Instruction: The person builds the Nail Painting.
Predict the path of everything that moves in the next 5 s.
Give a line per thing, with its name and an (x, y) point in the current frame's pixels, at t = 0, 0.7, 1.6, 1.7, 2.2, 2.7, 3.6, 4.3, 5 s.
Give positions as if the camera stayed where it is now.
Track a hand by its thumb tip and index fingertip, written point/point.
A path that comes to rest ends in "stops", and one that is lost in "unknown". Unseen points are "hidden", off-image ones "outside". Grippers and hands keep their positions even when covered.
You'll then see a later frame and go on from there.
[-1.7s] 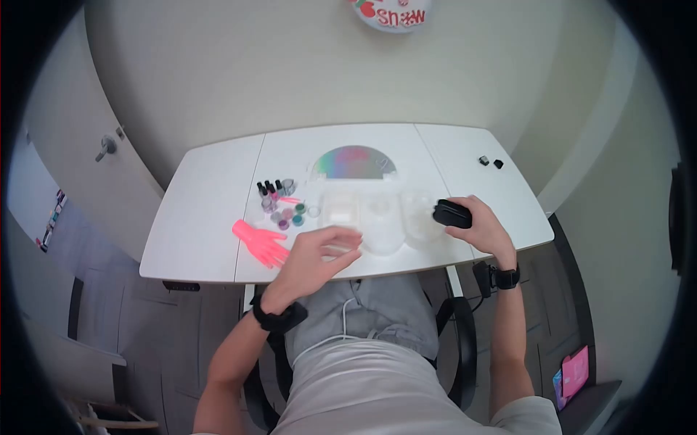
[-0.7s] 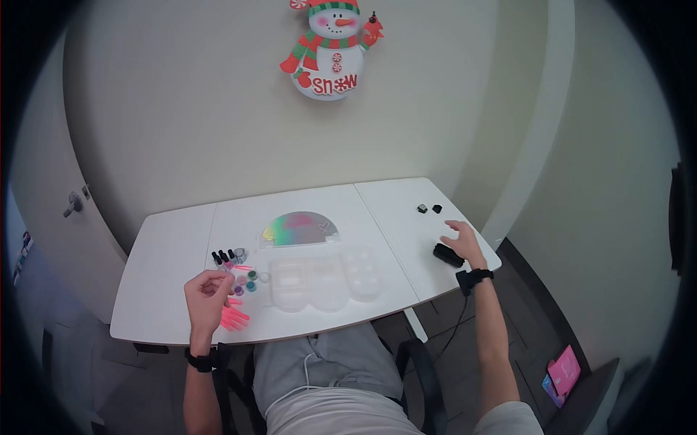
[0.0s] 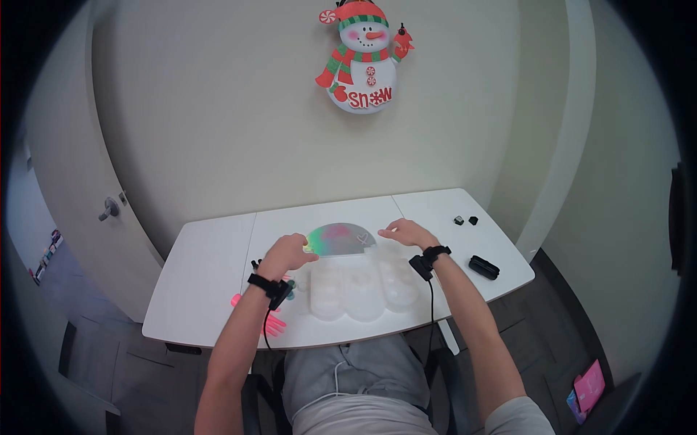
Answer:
holographic semicircular sign: (340, 239) (341, 239) (354, 234) (354, 237) (360, 248) (360, 248) (359, 248) (361, 252) (362, 235)
left hand: (316, 257)/(303, 241) (320, 251)/(310, 246) (321, 246)/(313, 237) (320, 249)/(313, 242) (324, 258)/(321, 250) (322, 257)/(319, 252) (320, 259)/(316, 253) (324, 264)/(320, 257) (343, 324)/(337, 298)
right hand: (379, 230)/(389, 229) (365, 248)/(368, 230) (393, 239)/(390, 227) (394, 241)/(391, 229) (397, 249)/(396, 241) (399, 247)/(398, 239) (397, 248)/(396, 240) (400, 257)/(402, 252) (398, 280)/(402, 256)

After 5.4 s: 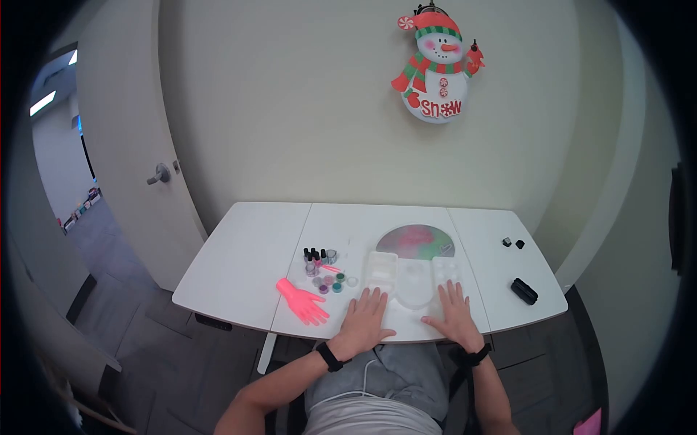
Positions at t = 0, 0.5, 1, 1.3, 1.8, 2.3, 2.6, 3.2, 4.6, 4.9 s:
small pink nail sticks: (330, 269) (330, 269) (353, 263) (366, 260) (388, 254) stops
left hand: (391, 331)/(382, 294) (362, 293)/(354, 280) (333, 269)/(331, 262) (348, 259)/(344, 256) (384, 250)/(382, 249) (342, 265)/(346, 259) (337, 276)/(338, 265) (391, 309)/(378, 288) (382, 314)/(372, 288) (345, 245)/(340, 239)
right hand: (421, 318)/(443, 284) (423, 313)/(444, 282) (430, 311)/(440, 285) (428, 311)/(435, 291) (404, 298)/(408, 282) (403, 305)/(412, 286) (406, 310)/(416, 290) (404, 317)/(412, 288) stops

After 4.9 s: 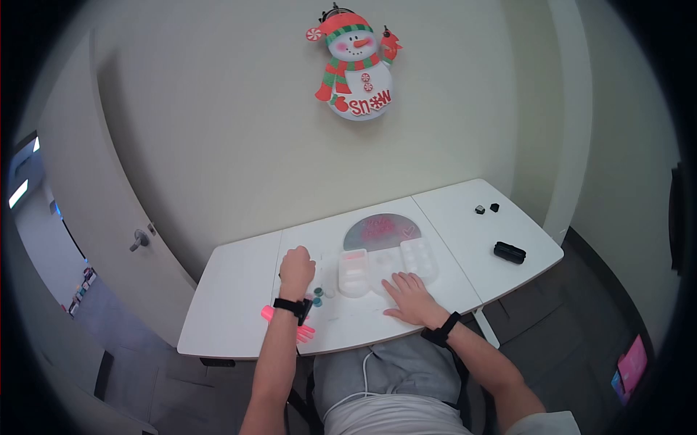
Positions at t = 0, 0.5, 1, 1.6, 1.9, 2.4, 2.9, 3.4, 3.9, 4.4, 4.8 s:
clear jar of silver glitter: (317, 272) (337, 270) (359, 266) stops
left hand: (312, 260)/(306, 256) (314, 263)/(313, 260) (354, 265)/(354, 264) (354, 264)/(356, 261) (353, 265)/(357, 260) (349, 264)/(354, 260) (288, 284)/(283, 281) (289, 289)/(285, 287) (349, 264)/(339, 262) (353, 265)/(341, 260) (342, 273)/(333, 276)

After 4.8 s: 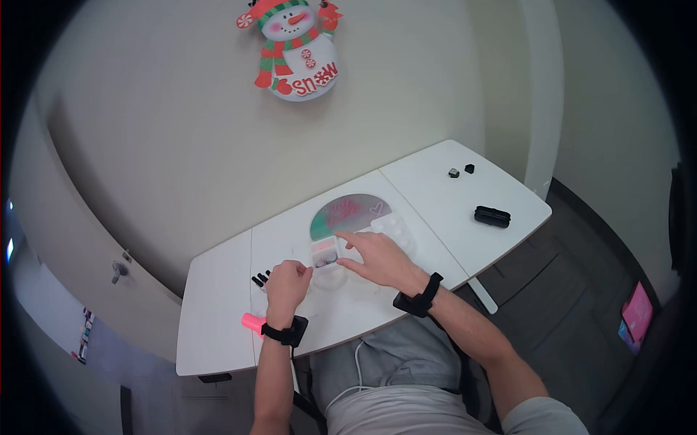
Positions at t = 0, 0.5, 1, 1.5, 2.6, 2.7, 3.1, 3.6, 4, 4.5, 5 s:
left hand: (312, 269)/(304, 272) (336, 287)/(329, 285) (280, 275)/(274, 273) (266, 303)/(253, 299) (326, 265)/(328, 251) (319, 263)/(327, 250) (322, 267)/(332, 259) (325, 276)/(331, 261) (321, 279)/(322, 258) (330, 282)/(323, 275) (280, 277)/(273, 259)
right hand: (341, 259)/(340, 231) (323, 273)/(325, 258) (316, 285)/(312, 266) (314, 285)/(310, 265) (355, 300)/(354, 273) (355, 300)/(356, 274) (356, 298)/(369, 282) (356, 287)/(360, 269) (349, 282)/(342, 258) (349, 291)/(346, 268) (340, 294)/(336, 267)

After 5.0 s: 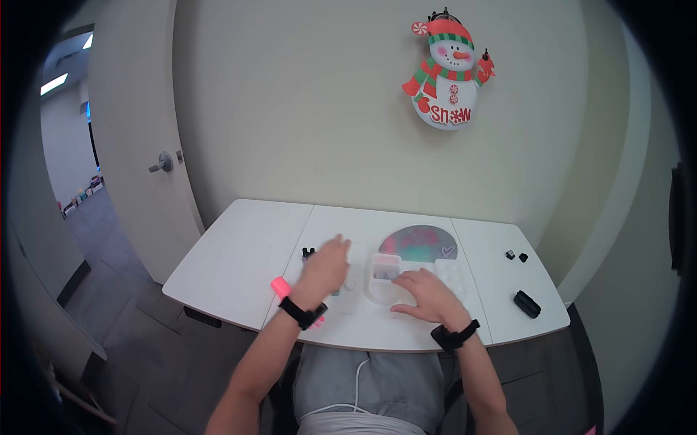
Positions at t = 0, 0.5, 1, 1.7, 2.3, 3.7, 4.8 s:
pale nail polish bottle with black cap: (319, 260) (332, 260) (347, 259) (391, 280) (393, 281) stops
pink nail polish bottle with black cap: (316, 261) (316, 261) (316, 261) (316, 261) (316, 261) (325, 254) (389, 282)
left hand: (343, 261)/(345, 242) (307, 254)/(306, 251) (352, 258)/(350, 251) (395, 285)/(391, 271) (395, 289)/(392, 275) (324, 254)/(323, 249) (394, 287)/(390, 266)
right hand: (393, 304)/(399, 280) (402, 290)/(408, 271) (408, 289)/(413, 273) (416, 294)/(420, 277) (417, 295)/(419, 277) (412, 300)/(414, 282) (415, 307)/(416, 285)

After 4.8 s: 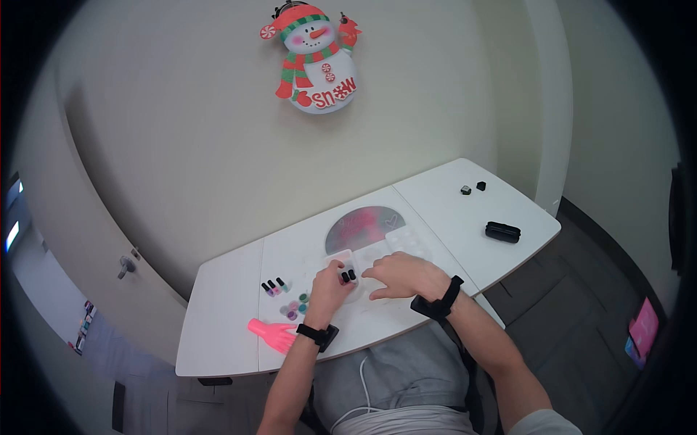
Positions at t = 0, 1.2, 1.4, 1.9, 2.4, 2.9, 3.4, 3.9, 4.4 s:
teal nail polish bottle with black cap: (282, 285) (321, 277) (332, 281) (337, 284) stops
rose pink nail polish bottle with black cap: (273, 287) (273, 287) (273, 287) (273, 287) (273, 287) (288, 286) (305, 285) (324, 284) (325, 285)
left hand: (353, 282)/(341, 264) (314, 278)/(319, 272) (328, 280)/(333, 274) (338, 278)/(332, 274) (340, 284)/(333, 274) (270, 284)/(271, 273) (276, 281)/(278, 276) (326, 281)/(325, 274) (328, 287)/(321, 270)
right hand: (372, 296)/(367, 273) (367, 295)/(363, 272) (369, 296)/(364, 274) (370, 298)/(365, 275) (372, 298)/(366, 276) (370, 299)/(363, 277) (368, 298)/(361, 269) (367, 298)/(358, 259) (362, 294)/(359, 274)

